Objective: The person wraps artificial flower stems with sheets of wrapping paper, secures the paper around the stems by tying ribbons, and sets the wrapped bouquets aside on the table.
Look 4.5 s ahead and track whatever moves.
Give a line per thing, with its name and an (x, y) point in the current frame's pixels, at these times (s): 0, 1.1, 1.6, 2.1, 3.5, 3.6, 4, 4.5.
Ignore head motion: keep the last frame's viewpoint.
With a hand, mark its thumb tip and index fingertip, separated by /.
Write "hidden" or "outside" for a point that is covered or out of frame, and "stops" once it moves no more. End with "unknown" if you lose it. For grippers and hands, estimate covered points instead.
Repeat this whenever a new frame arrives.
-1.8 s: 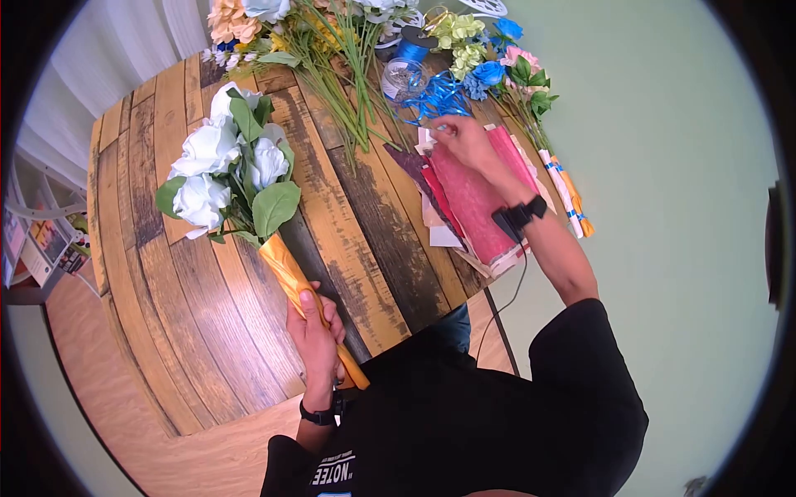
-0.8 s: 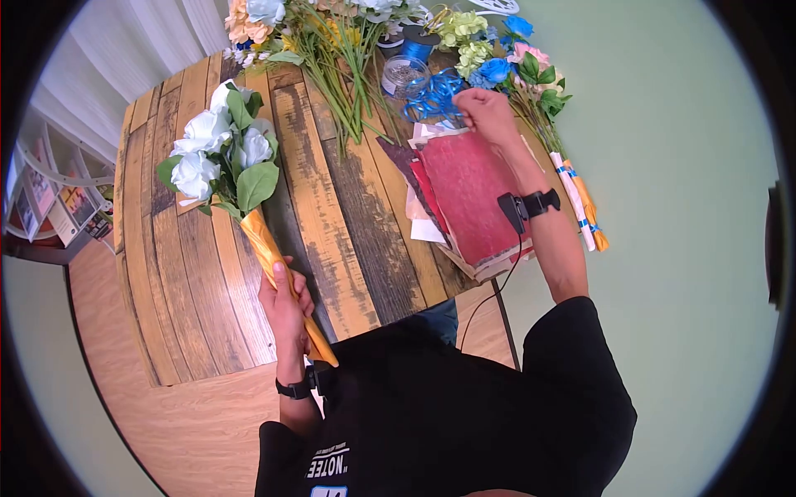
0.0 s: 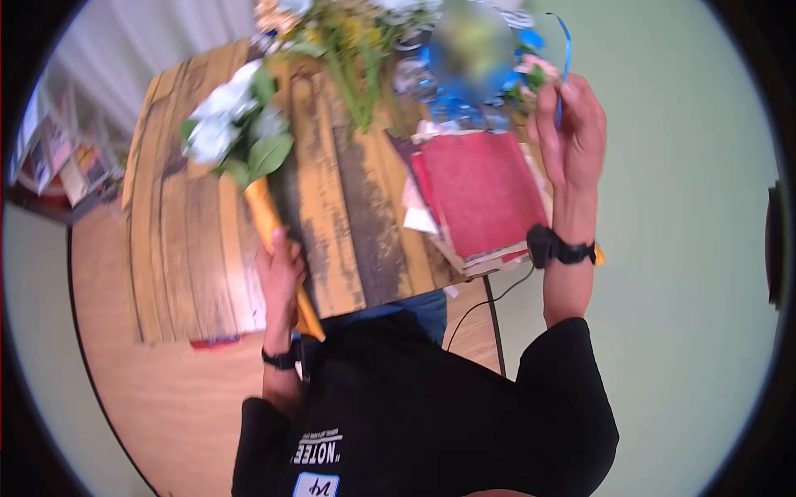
white rose bouquet in orange paper: (256, 190) (330, 210) (324, 210) (329, 210) (361, 212) (362, 212) (350, 207) (334, 204)
strand of blue ribbon: (566, 68) (322, 250) (354, 247) (312, 244) (341, 236) (346, 238) (347, 251) (363, 251)
left hand: (278, 228)/(291, 231) (319, 264)/(331, 269) (321, 265)/(336, 255) (323, 264)/(344, 255) (353, 263)/(351, 255) (351, 261)/(349, 246) (346, 258)/(340, 237) (330, 251)/(341, 256)
right hand: (571, 86)/(554, 79) (336, 260)/(334, 257) (363, 255)/(362, 254) (344, 257)/(339, 259) (341, 247)/(341, 244) (345, 246)/(344, 247) (350, 252)/(347, 252) (397, 259)/(395, 250)

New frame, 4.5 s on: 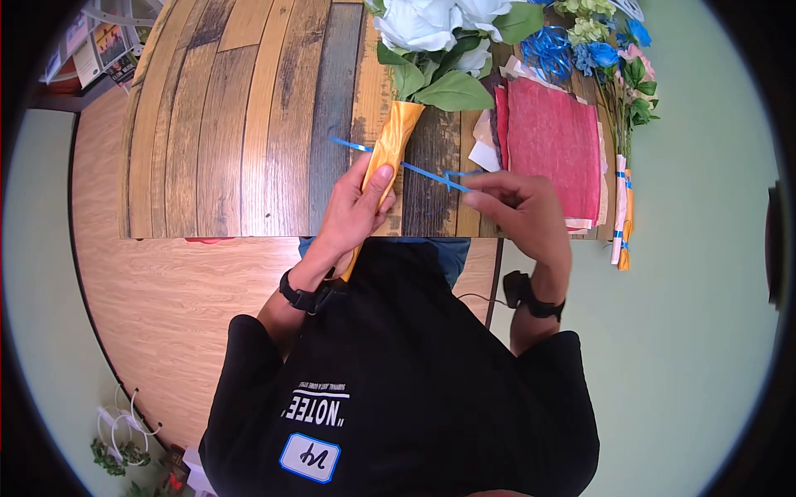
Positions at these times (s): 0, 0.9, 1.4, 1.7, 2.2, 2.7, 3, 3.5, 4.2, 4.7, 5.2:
white rose bouquet in orange paper: (407, 109) (458, 157) (453, 154) (453, 153) (453, 153) (476, 189) (489, 218) (494, 225) (493, 228) (512, 240) (512, 228)
strand of blue ribbon: (429, 175) (462, 189) (467, 221) (469, 219) (473, 218) (449, 173) (439, 165) (422, 164) (440, 210) (469, 211) (461, 231)
left hand: (388, 164)/(396, 173) (423, 207)/(422, 168) (421, 204)/(416, 166) (421, 201)/(416, 166) (422, 201)/(419, 167) (435, 227)/(442, 192) (447, 247)/(449, 216) (455, 250)/(452, 223) (449, 244)/(442, 234) (462, 254)/(451, 251) (466, 245)/(442, 260)
right hand: (471, 198)/(469, 186) (470, 204)/(477, 208) (519, 253)/(519, 248) (523, 252)/(524, 248) (522, 248)/(522, 247) (454, 139)/(465, 154) (426, 68)/(458, 100) (385, 79)/(397, 90) (537, 360)/(529, 353) (454, 217)/(473, 161) (478, 236)/(473, 233)

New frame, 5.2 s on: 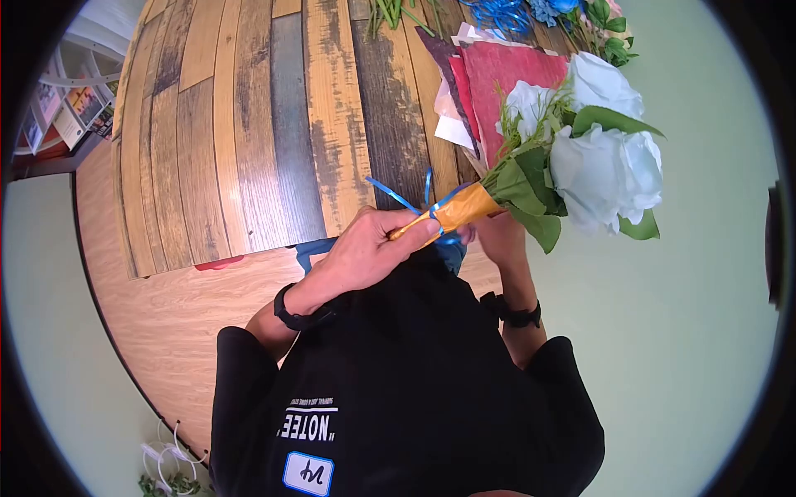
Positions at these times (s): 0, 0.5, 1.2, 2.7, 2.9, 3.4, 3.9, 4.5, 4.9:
white rose bouquet in orange paper: (483, 199) (491, 207) (483, 194) (504, 216) (504, 217) (502, 207) (496, 195) (467, 154) (466, 152)
strand of blue ribbon: (435, 212) (442, 218) (433, 216) (443, 223) (443, 224) (446, 222) (441, 211) (428, 187) (437, 189)
left hand: (433, 226)/(416, 245) (442, 228)/(427, 249) (430, 219)/(430, 239) (448, 230)/(436, 272) (448, 232)/(443, 272) (447, 221)/(455, 259) (440, 211)/(426, 247) (420, 187)/(414, 198) (430, 188)/(428, 160)
right hand: (460, 214)/(455, 212) (482, 212)/(497, 194) (443, 207)/(429, 215) (424, 198)/(430, 155) (426, 213)/(423, 175) (426, 233)/(419, 200) (425, 225)/(421, 198) (435, 220)/(430, 210) (455, 228)/(450, 220)

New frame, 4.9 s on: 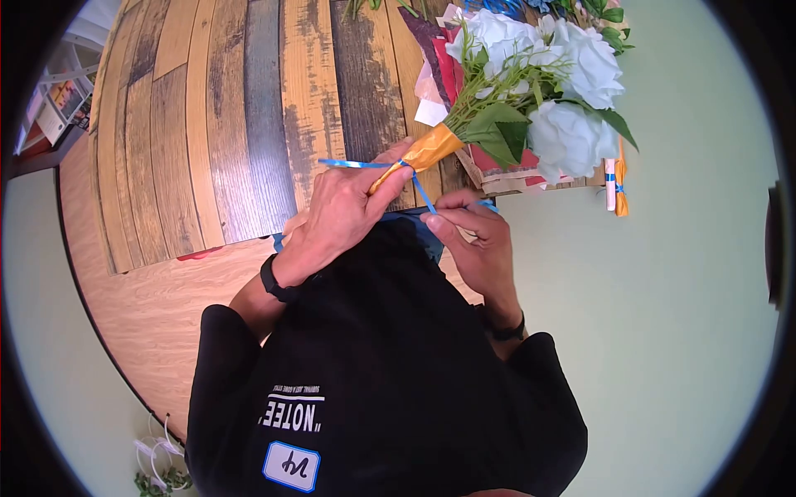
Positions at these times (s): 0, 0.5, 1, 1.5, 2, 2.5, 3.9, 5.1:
white rose bouquet in orange paper: (446, 138) (457, 164) (496, 135) (460, 204) (468, 203) (477, 225) (479, 231) (477, 208)
strand of blue ribbon: (414, 178) (413, 187) (396, 193) (416, 199) (427, 217) (415, 244) (405, 225) (407, 211)
left hand: (407, 176)/(405, 146) (413, 199)/(417, 166) (413, 208)/(397, 205) (416, 220)/(398, 223) (420, 217)/(402, 226) (424, 235)/(407, 259) (412, 250)/(401, 251) (419, 229)/(401, 245)
right hand: (433, 219)/(429, 211) (437, 190)/(425, 206) (413, 154)/(403, 170) (413, 114)/(436, 67) (453, 279)/(441, 274) (441, 208)/(427, 185) (430, 209)/(424, 215) (415, 185)/(434, 125)

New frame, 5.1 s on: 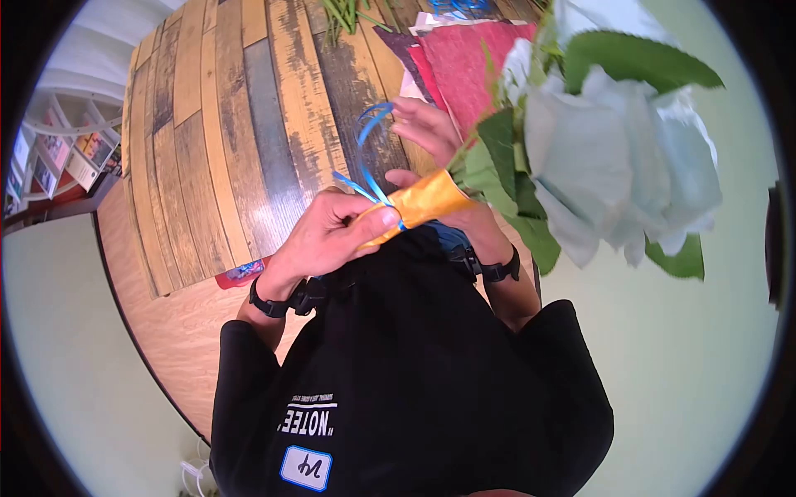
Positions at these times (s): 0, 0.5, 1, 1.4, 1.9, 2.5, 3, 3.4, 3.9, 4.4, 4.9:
white rose bouquet in orange paper: (453, 190) (475, 206) (473, 200) (438, 149) (395, 110) (427, 122) (432, 123) (439, 134) (456, 151) (459, 190) (456, 183)
strand of blue ribbon: (386, 203) (405, 211) (409, 202) (392, 188) (370, 163) (396, 158) (400, 161) (403, 166) (388, 182) (417, 197) (410, 195)
left hand: (395, 216)/(389, 236) (412, 220)/(409, 250) (411, 214)/(403, 248) (384, 175)/(391, 201) (352, 147)/(379, 177) (393, 162)/(392, 170) (394, 168)/(393, 166) (402, 177)/(400, 157) (416, 195)/(405, 199) (418, 210)/(404, 223) (408, 201)/(398, 235)
right hand: (388, 178)/(396, 122) (380, 203)/(375, 184) (390, 201)/(384, 184) (405, 201)/(400, 190) (403, 185)/(399, 175) (410, 182)/(406, 175) (415, 185)/(412, 180) (410, 186)/(406, 183) (410, 165)/(398, 184) (454, 96)/(429, 82) (456, 236)/(445, 226)

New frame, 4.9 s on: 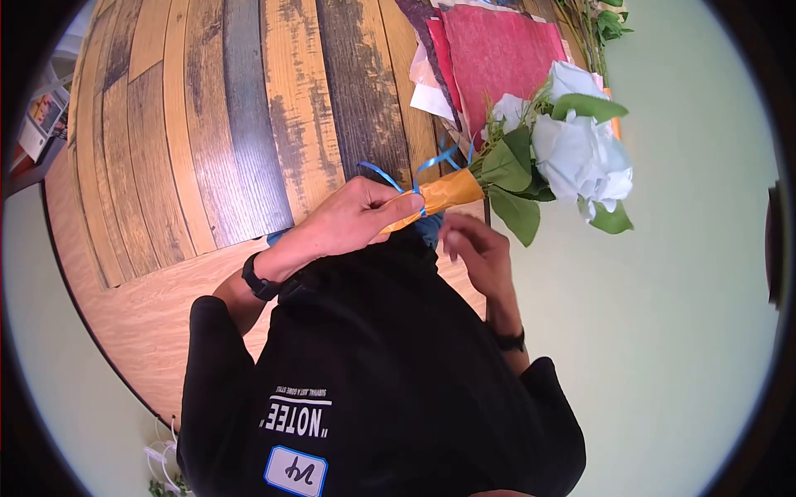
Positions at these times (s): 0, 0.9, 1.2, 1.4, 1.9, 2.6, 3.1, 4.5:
white rose bouquet in orange paper: (470, 185) (489, 197) (488, 177) (470, 138) (445, 105) (472, 145) (456, 180) (466, 176)
strand of blue ribbon: (417, 190) (427, 204) (423, 188) (417, 178) (415, 152) (428, 175) (428, 186) (401, 186)
left hand: (417, 199)/(396, 230) (434, 206)/(406, 249) (429, 193)/(417, 234) (413, 170)/(415, 202) (403, 154)/(399, 129) (427, 190)/(430, 166) (423, 198)/(415, 194) (412, 205)/(406, 216)
right hand: (453, 234)/(443, 222) (416, 206)/(406, 192) (421, 208)/(409, 203) (428, 212)/(413, 203) (441, 224)/(428, 218) (452, 176)/(436, 197) (414, 86)/(423, 90) (411, 187)/(403, 185)

